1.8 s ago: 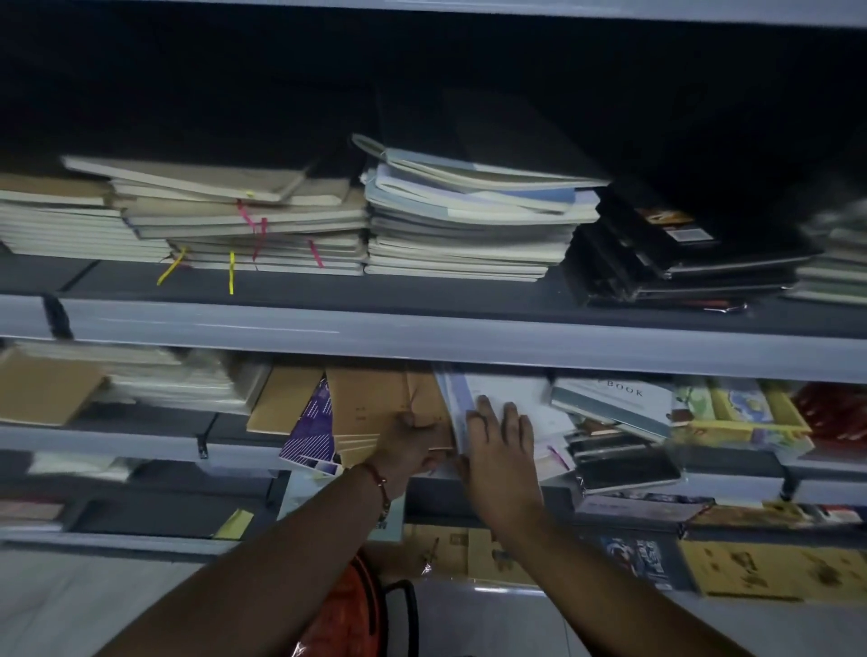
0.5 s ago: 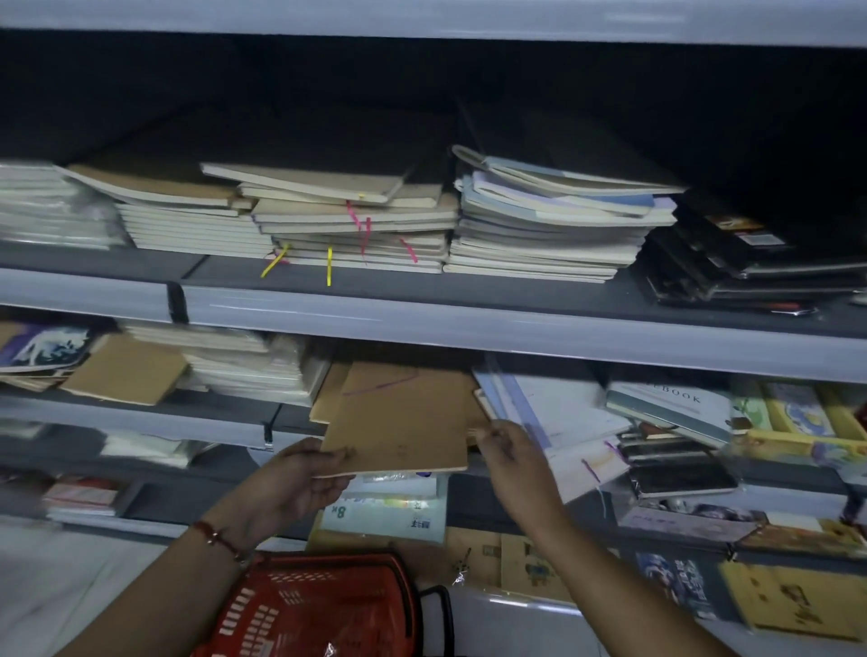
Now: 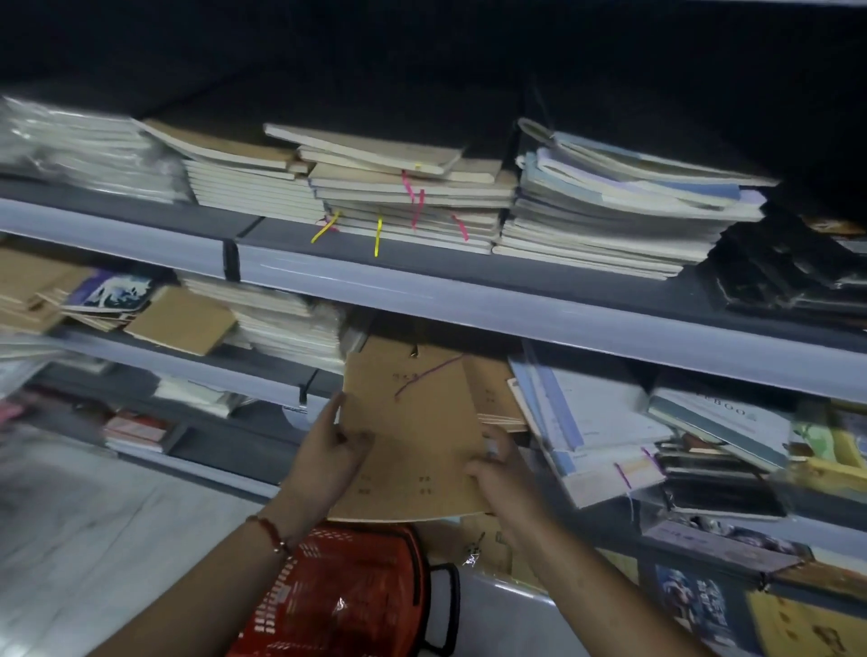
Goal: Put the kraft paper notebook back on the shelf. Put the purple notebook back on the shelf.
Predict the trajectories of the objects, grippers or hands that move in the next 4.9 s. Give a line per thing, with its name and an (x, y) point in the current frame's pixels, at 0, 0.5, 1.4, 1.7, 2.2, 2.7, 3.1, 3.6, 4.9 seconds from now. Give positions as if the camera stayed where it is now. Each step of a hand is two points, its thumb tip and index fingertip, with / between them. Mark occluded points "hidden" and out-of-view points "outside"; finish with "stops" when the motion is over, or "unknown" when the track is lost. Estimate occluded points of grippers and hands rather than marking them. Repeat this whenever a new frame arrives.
kraft paper notebook: (409, 436) (277, 489) outside outside outside outside outside outside outside
left hand: (372, 431)/(361, 397) (218, 498)/(192, 442) outside outside outside outside outside outside (8, 289)/(41, 271)
right hand: (464, 466)/(465, 428) (333, 493)/(331, 458) outside outside outside outside outside outside (62, 300)/(95, 285)

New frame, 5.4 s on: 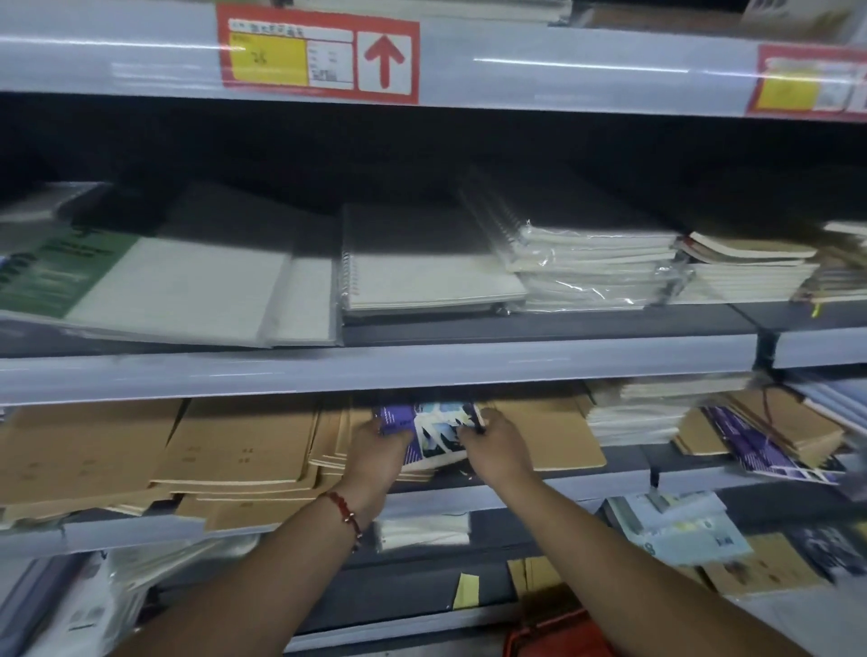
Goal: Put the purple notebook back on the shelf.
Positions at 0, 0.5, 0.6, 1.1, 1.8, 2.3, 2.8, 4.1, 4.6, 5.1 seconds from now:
purple notebook with anime girl in blue: (429, 431) (432, 463) (435, 478) (422, 520) outside outside outside outside (812, 426) (774, 414)
left hand: (407, 436)/(416, 428) (415, 482)/(417, 474) (419, 517)/(420, 492) (389, 524)/(388, 454) outside/(697, 613) outside outside outside outside/(816, 443) (844, 442)/(778, 408)
right hand: (459, 426)/(464, 419) (462, 470)/(464, 468) (455, 478)/(457, 470) (447, 537)/(443, 512) outside outside outside outside outside/(840, 433) (835, 452)/(796, 410)

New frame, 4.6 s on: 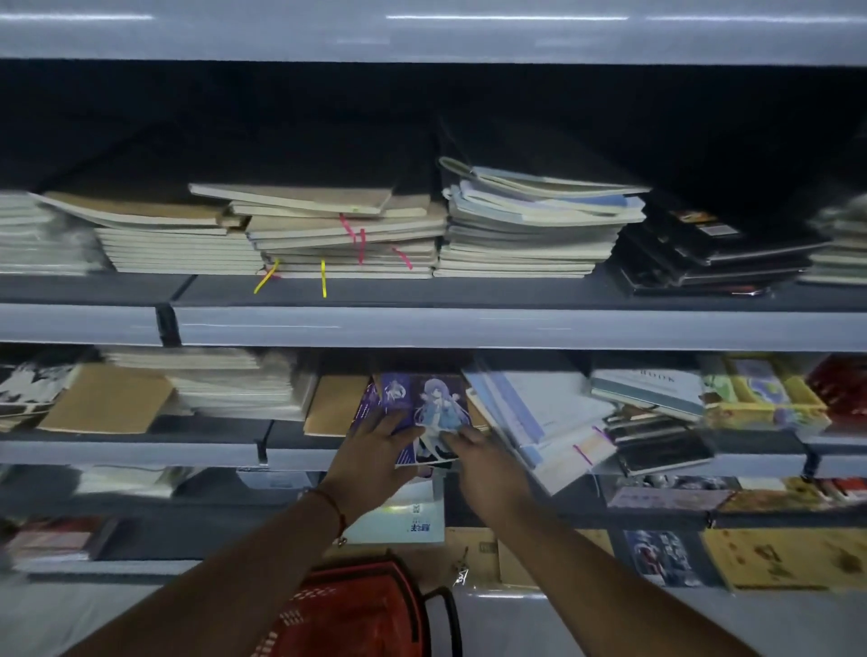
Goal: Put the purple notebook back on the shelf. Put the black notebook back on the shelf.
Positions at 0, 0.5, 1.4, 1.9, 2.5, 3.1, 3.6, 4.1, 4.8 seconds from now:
purple notebook with anime girl in blue: (424, 417) (416, 402) (405, 402) stops
black notebook with blonde anime girl: (27, 386) (27, 386) (27, 386) (27, 386) (27, 386) (22, 387) (40, 392) (15, 394) outside
left hand: (429, 467)/(417, 436) (432, 437)/(415, 396) (85, 569)/(60, 513) outside outside outside outside outside outside
right hand: (465, 465)/(440, 427) (454, 448)/(437, 400) (191, 514)/(202, 459) outside outside outside/(28, 374) outside/(26, 395) outside/(1, 405) outside/(33, 391)

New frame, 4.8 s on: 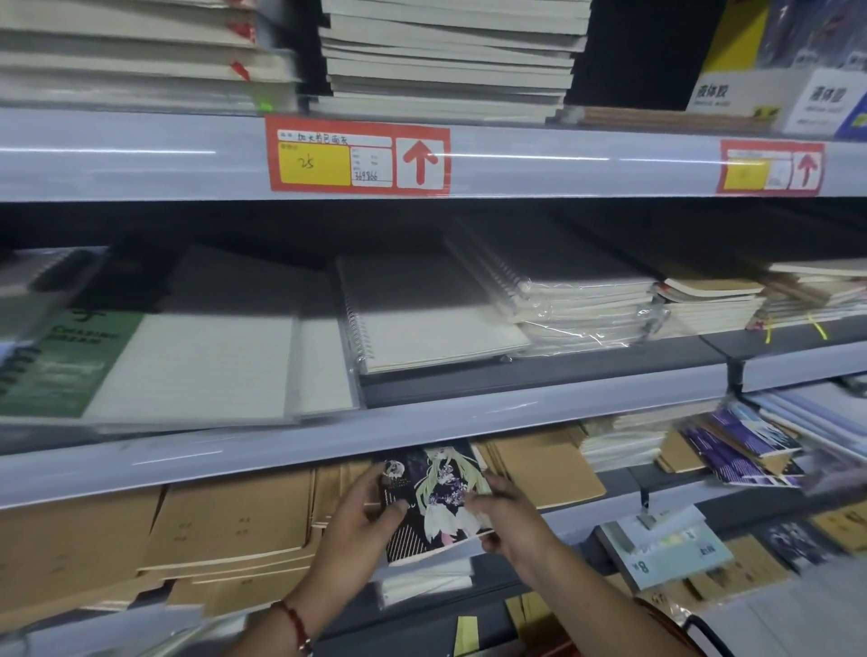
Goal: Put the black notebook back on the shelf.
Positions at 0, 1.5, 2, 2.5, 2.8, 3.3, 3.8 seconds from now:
black notebook with blonde anime girl: (433, 499) outside outside outside (848, 473) (798, 460) (756, 429)
left hand: (404, 506)/(393, 464) outside outside outside (859, 476)/(829, 432) outside/(822, 478) (819, 467)/(760, 450)
right hand: (462, 497)/(477, 476) outside outside outside outside (840, 466)/(818, 453) (809, 464)/(774, 432)

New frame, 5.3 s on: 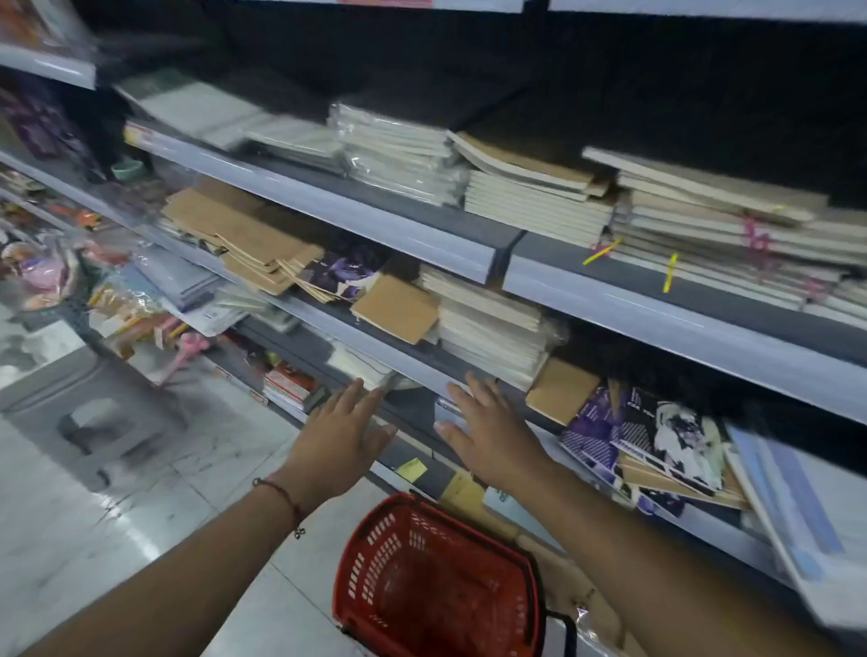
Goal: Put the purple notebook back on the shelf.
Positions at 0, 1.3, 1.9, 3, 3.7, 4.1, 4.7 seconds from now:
dark notebook with purple-haired anime girl: (341, 271) (341, 271) (336, 270) (301, 285) (322, 315) (356, 385) (496, 513)
left hand: (394, 424)/(383, 383) (232, 307)/(243, 276) (280, 303)/(308, 283) (280, 277)/(296, 256) (299, 304)/(328, 284) (323, 361)/(373, 348) (478, 480)/(511, 458)
right hand: (440, 418)/(451, 379) (280, 312)/(307, 290) (315, 284)/(339, 288) (291, 285)/(303, 281) (308, 322)/(327, 316) (351, 419)/(358, 399) (469, 565)/(510, 541)

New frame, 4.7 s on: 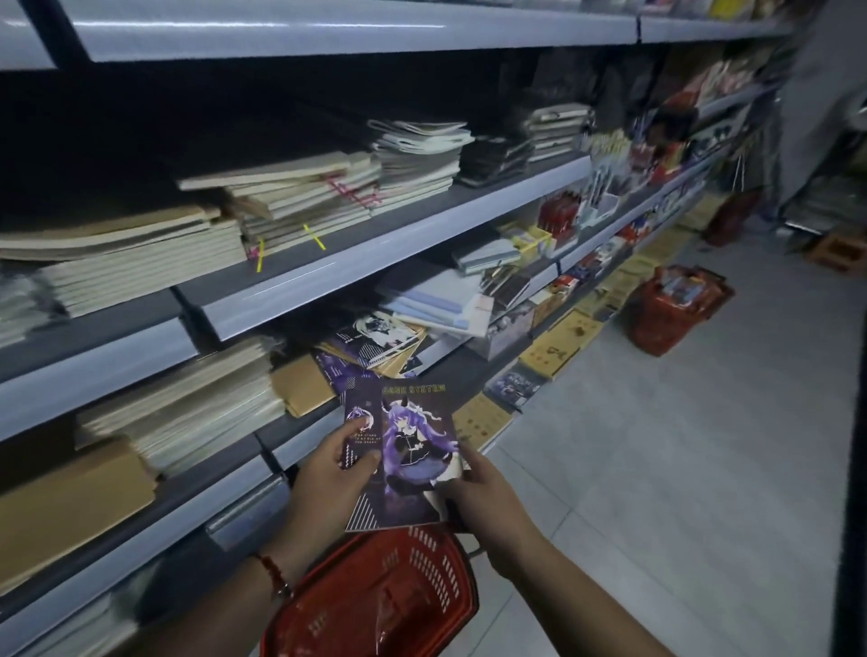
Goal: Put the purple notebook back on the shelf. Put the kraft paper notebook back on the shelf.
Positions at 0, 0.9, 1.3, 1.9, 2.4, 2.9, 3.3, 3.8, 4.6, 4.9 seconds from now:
dark notebook with purple-haired anime girl: (402, 452) (405, 350) (405, 334) (387, 327) (384, 327) (377, 318) (379, 319) (386, 322) (403, 329) (401, 325)
kraft paper notebook: hidden hidden hidden hidden hidden (380, 344) (383, 344) (373, 351) (391, 383) (378, 358)
left hand: (375, 456)/(371, 419) (400, 368)/(380, 341) (410, 360)/(396, 339) (385, 347)/(392, 335) (373, 362)/(379, 358) (369, 356)/(373, 353) (372, 344)/(378, 352) (360, 374)/(363, 375) (374, 409)/(377, 407) (378, 373)/(382, 373)
right hand: (436, 481)/(431, 441) (436, 359)/(424, 352) (427, 374)/(406, 349) (416, 351)/(381, 330) (395, 361)/(383, 330) (403, 327)/(379, 311) (420, 326)/(387, 306) (419, 329)/(390, 308) (394, 364)/(385, 354) (405, 362)/(399, 356)

